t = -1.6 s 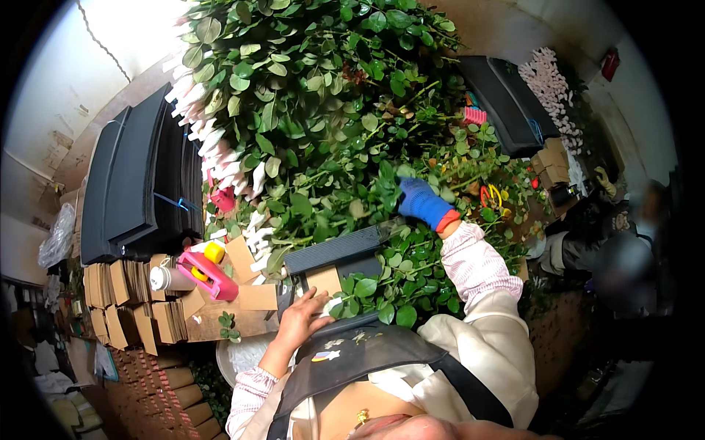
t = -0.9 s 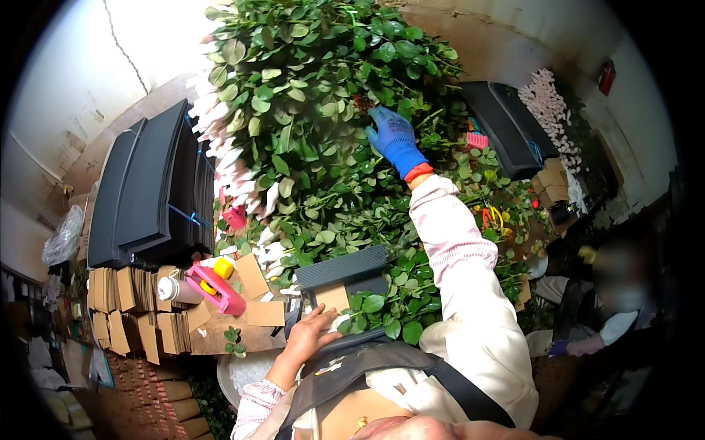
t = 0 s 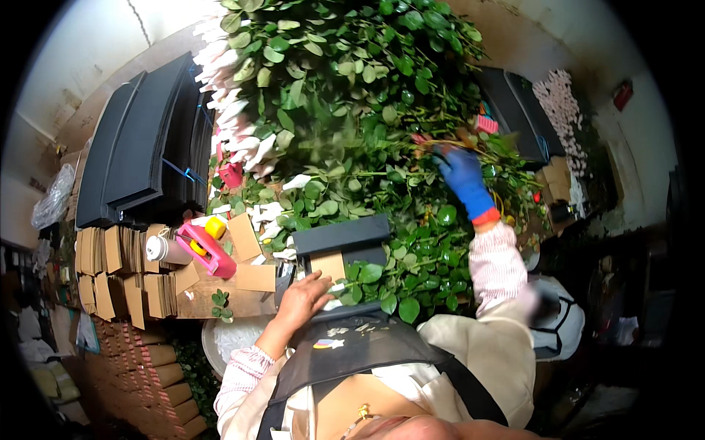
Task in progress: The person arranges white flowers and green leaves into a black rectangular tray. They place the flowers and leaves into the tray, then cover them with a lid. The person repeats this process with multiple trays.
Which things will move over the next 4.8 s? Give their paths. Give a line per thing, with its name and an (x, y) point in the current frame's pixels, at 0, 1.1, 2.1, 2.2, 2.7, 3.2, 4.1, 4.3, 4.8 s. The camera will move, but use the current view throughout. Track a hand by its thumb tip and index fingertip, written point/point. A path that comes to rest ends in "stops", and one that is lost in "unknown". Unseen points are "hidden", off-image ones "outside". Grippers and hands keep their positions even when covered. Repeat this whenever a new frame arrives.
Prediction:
leafy rose stem: (394, 165) (387, 261) (392, 276) (392, 276) hidden hidden hidden hidden hidden
leafy rose stem: hidden hidden hidden hidden (319, 34) (397, 259) (394, 256) stops
left hand: (331, 297)/(330, 284) (333, 291)/(319, 263) (333, 292)/(329, 274) (333, 288)/(328, 275) (324, 282)/(321, 277) (328, 282)/(314, 254) (329, 288)/(321, 259) (326, 288)/(322, 258) (333, 286)/(331, 260)
right hand: (438, 157)/(433, 143) (491, 220)/(486, 212) (423, 190)/(424, 175) (397, 124)/(395, 103) (393, 62)/(397, 49) (455, 244)/(454, 234) (457, 248)/(455, 235) (440, 179)/(438, 159) (422, 118)/(422, 108)

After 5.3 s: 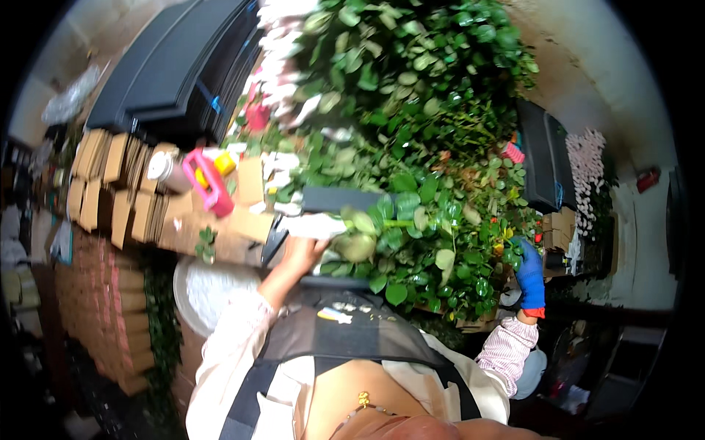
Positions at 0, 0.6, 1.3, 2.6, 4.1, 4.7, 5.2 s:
leafy rose stem: (397, 224) (404, 235) (409, 235) (401, 236) hidden hidden hidden
white foam bud sleeves: hidden (340, 241) (340, 229) (305, 225) (318, 239) (318, 255) (312, 245)
left hand: (332, 239)/(330, 223) (342, 230)/(336, 214) (343, 239)/(329, 213) (286, 220)/(287, 213) (316, 238)/(306, 241) (315, 255)/(302, 249) (301, 239)/(301, 249)
right hand: (513, 252)/(513, 238) (365, 266)/(369, 247) (362, 239)/(368, 227) (350, 230)/(357, 221) (344, 243)/(356, 221) (345, 257)/(352, 251) (346, 256)/(355, 248)

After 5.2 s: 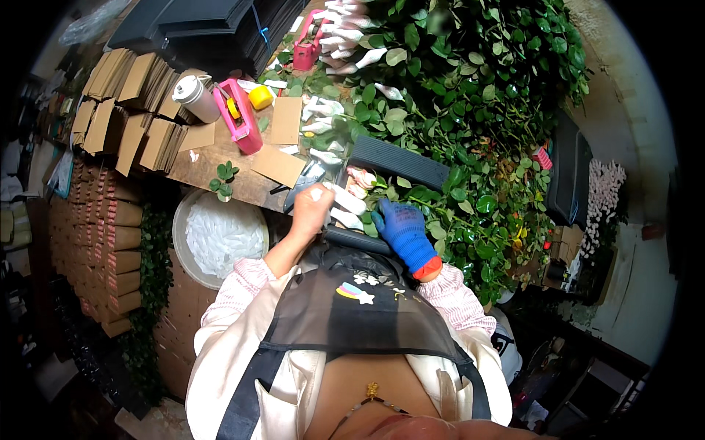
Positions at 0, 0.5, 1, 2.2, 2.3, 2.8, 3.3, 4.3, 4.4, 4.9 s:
white foam bud sleeves: (343, 199) (342, 210) (220, 222) hidden hidden hidden hidden hidden hidden hidden
left hand: (331, 191)/(329, 202) (348, 207)/(340, 212) (279, 221)/(273, 204) (350, 228)/(349, 184) (349, 229)/(349, 185) (358, 218)/(354, 187) (360, 209)/(356, 195) (361, 193)/(354, 182) stops
right hand: (374, 217)/(383, 211) (366, 226)/(373, 218) (367, 228)/(374, 220) (370, 218)/(374, 211) (366, 220)/(372, 214) (373, 208)/(375, 203) (378, 207)/(384, 190) (381, 197)/(380, 186) (385, 194)/(380, 179) (376, 201)/(367, 177)

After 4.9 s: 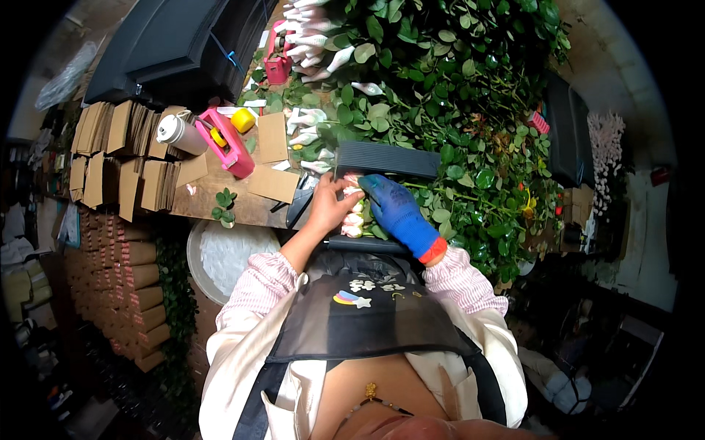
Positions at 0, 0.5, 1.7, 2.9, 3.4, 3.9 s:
black corrugated wrapper with roses: (383, 191) (383, 191) (383, 191) (383, 196) (379, 206) (379, 204)
brown cardboard piece: (273, 184) (267, 178) (360, 203) (357, 180) hidden hidden
left hand: (361, 197)/(353, 187) (290, 189)/(294, 165) (358, 230)/(370, 176) (361, 225)/(372, 208) (363, 220)/(363, 211) (333, 210)/(329, 209)
right hand: (375, 200)/(361, 179) (392, 203)/(386, 182) (380, 204)/(389, 205) (378, 184)/(384, 174) (383, 211)/(375, 199) (388, 220)/(375, 202)

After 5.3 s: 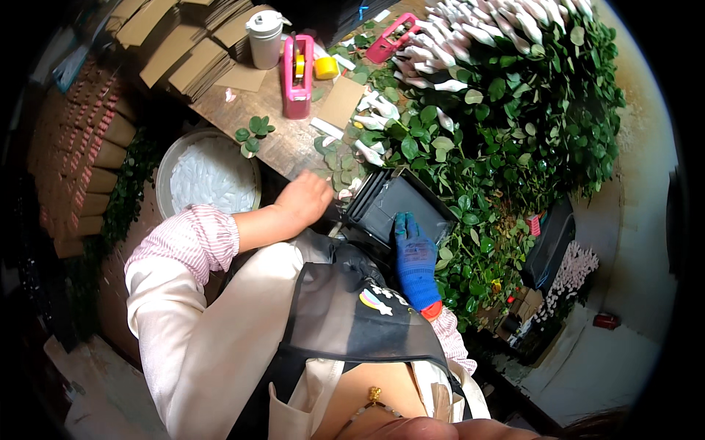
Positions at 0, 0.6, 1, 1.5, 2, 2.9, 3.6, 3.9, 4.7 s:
black and silver stapler: (322, 203) (340, 181) (372, 160) (374, 188) (446, 246) (416, 262) (332, 155) (327, 148) (325, 155)
left hand: (318, 200)/(324, 191) (344, 180)/(347, 177) (360, 151)/(363, 149) (365, 211)/(371, 174) (391, 243)/(427, 206) (390, 239)/(417, 216) (309, 159)/(333, 135) (316, 150)/(326, 133) (291, 78)/(289, 90)
right hand: (406, 241)/(401, 215) (407, 240)/(402, 213) (402, 242)/(401, 217) (350, 243)/(400, 196) (419, 248)/(436, 240) (401, 280)/(419, 266) (412, 236)/(427, 229) (418, 237)/(433, 220) (415, 254)/(431, 235)

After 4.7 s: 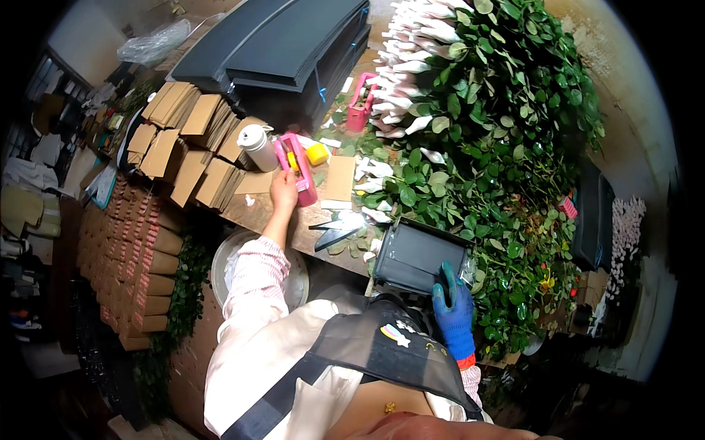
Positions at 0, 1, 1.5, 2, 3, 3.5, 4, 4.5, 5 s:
black corrugated wrapper with roses: (422, 258) (422, 258) (422, 258) (422, 258) (384, 252) (407, 253) (449, 256) (476, 356) (480, 401)
left hand: (293, 172)/(296, 182) (370, 261)/(354, 254) (305, 190)/(310, 195) (309, 195)/(312, 207) (462, 247)/(485, 236) (337, 244)/(338, 235) (384, 224)/(392, 232) (460, 356)/(508, 334) (476, 409)/(513, 396)
right hand: (438, 289)/(448, 267) (444, 286)/(451, 264) (360, 250)/(355, 235) (331, 253)/(333, 253) (426, 301)/(414, 298) (407, 304)/(404, 296) (403, 280)/(411, 270) (443, 369)/(440, 362) (464, 425)/(470, 413)

